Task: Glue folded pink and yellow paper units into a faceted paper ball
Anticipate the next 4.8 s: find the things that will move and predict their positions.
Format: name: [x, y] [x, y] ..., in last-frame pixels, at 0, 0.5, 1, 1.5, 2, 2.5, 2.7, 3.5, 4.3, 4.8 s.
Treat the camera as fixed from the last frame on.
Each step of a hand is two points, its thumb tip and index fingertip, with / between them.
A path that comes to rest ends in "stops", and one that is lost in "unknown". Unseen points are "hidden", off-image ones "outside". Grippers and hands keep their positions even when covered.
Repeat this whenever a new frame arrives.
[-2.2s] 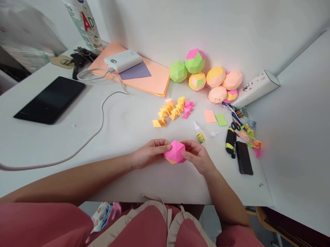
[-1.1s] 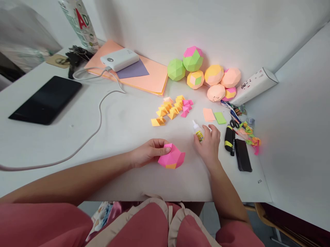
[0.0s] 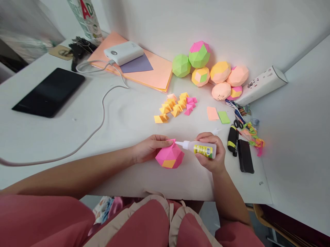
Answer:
partly built pink and yellow paper ball: [170, 156] [171, 157] [170, 157] [171, 157] [171, 157] [171, 157] [172, 157] [173, 162] stops
glue bottle with yellow label: [200, 148] [200, 155] [199, 159] [200, 156] [199, 157] [199, 159] [205, 153] [199, 136] stops
left hand: [175, 142]/[174, 146] [175, 143]/[174, 147] [175, 143]/[174, 147] [175, 144]/[174, 147] [175, 143]/[174, 147] [175, 143]/[173, 147] [174, 143]/[173, 147] [173, 150]/[171, 154] [175, 152]/[174, 154] [174, 152]/[174, 154]
right hand: [197, 153]/[202, 143] [195, 159]/[201, 148] [193, 163]/[200, 151] [193, 162]/[200, 150] [194, 162]/[200, 150] [193, 165]/[199, 153] [200, 158]/[207, 146] [193, 140]/[194, 139] [181, 157]/[181, 153] [181, 157]/[184, 153]

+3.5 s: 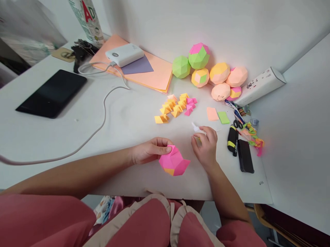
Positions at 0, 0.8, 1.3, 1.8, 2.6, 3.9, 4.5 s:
partly built pink and yellow paper ball: [174, 161] [174, 163] [172, 162] [173, 162] [171, 163] [172, 157] [174, 154]
folded yellow paper unit: [175, 113] [175, 113] [175, 113] [175, 113] [175, 113] [183, 143] [181, 149]
right hand: [193, 140]/[194, 139] [181, 157]/[181, 152] [181, 157]/[184, 152] [180, 157]/[182, 153] [179, 156]/[179, 153] [184, 140]/[184, 142] [188, 149]/[185, 152]

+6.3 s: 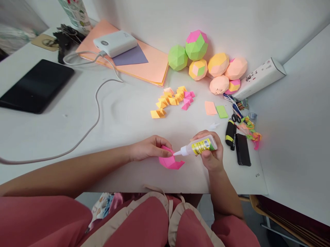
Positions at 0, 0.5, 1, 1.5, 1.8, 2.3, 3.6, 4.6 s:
partly built pink and yellow paper ball: [170, 160] [170, 160] [171, 160] [171, 160] [171, 159] [173, 161] [177, 156] [175, 157]
glue bottle with yellow label: [200, 146] [199, 144] [201, 147] [200, 146] [206, 139] [196, 130] [202, 128] [202, 128]
right hand: [205, 153]/[199, 140] [207, 154]/[201, 139] [206, 154]/[201, 141] [204, 154]/[201, 141] [216, 139]/[207, 133] [194, 136]/[195, 138] [184, 147]/[183, 149] [184, 147]/[183, 151]

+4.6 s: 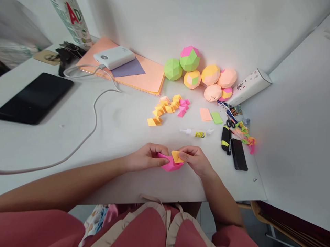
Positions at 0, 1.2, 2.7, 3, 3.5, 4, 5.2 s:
partly built pink and yellow paper ball: [171, 163] [171, 165] [169, 162] [172, 156] [168, 164] [168, 163] [163, 161]
glue bottle with yellow label: [196, 134] [196, 134] [196, 134] [196, 134] [196, 134] [196, 134] [191, 154]
folded yellow paper unit: [177, 156] [174, 162] [174, 157] [174, 148] [167, 154] [167, 152] [166, 147]
left hand: [169, 162]/[166, 165] [168, 162]/[166, 165] [170, 156]/[169, 158] [170, 152]/[171, 154] [171, 158]/[168, 156] [171, 155]/[170, 157] [170, 147]/[169, 149]
right hand: [179, 153]/[179, 157] [176, 158]/[177, 163] [172, 162]/[172, 160] [177, 159]/[174, 150] [175, 160]/[174, 153] [177, 152]/[177, 152] [188, 159]/[193, 151]

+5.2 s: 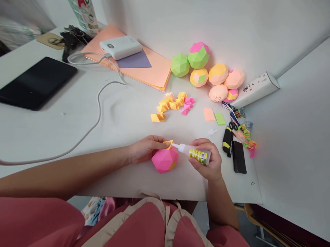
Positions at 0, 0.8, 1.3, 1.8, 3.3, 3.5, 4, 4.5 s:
glue bottle with yellow label: [195, 154] [193, 161] [194, 159] [195, 157] [189, 140] stops
folded yellow paper unit: [169, 144] [170, 145] [169, 145] [169, 145] [171, 152] stops
left hand: [173, 145]/[172, 147] [173, 145]/[172, 148] [173, 146]/[172, 148] [173, 146]/[172, 149] [172, 152]/[171, 155] stops
right hand: [191, 158]/[197, 151] [188, 164]/[194, 157] [189, 163]/[194, 156] [190, 163]/[196, 155] [177, 158]/[178, 151] stops

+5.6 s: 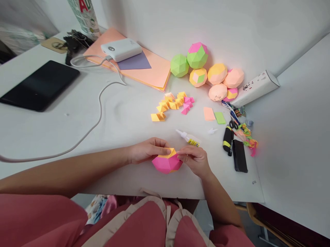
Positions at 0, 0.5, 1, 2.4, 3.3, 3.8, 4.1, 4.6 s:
glue bottle with yellow label: [189, 139] [189, 139] [189, 139] hidden [190, 138] [204, 148] [197, 148] [196, 149]
folded yellow paper unit: [169, 153] [169, 153] [167, 157] [164, 152] [164, 148] hidden hidden hidden
right hand: [178, 156]/[176, 154] [179, 156]/[176, 154] [175, 154]/[175, 149] [165, 124]/[165, 123] [193, 144]/[193, 132] [206, 154]/[206, 141] [198, 154]/[198, 141] [197, 157]/[197, 143]

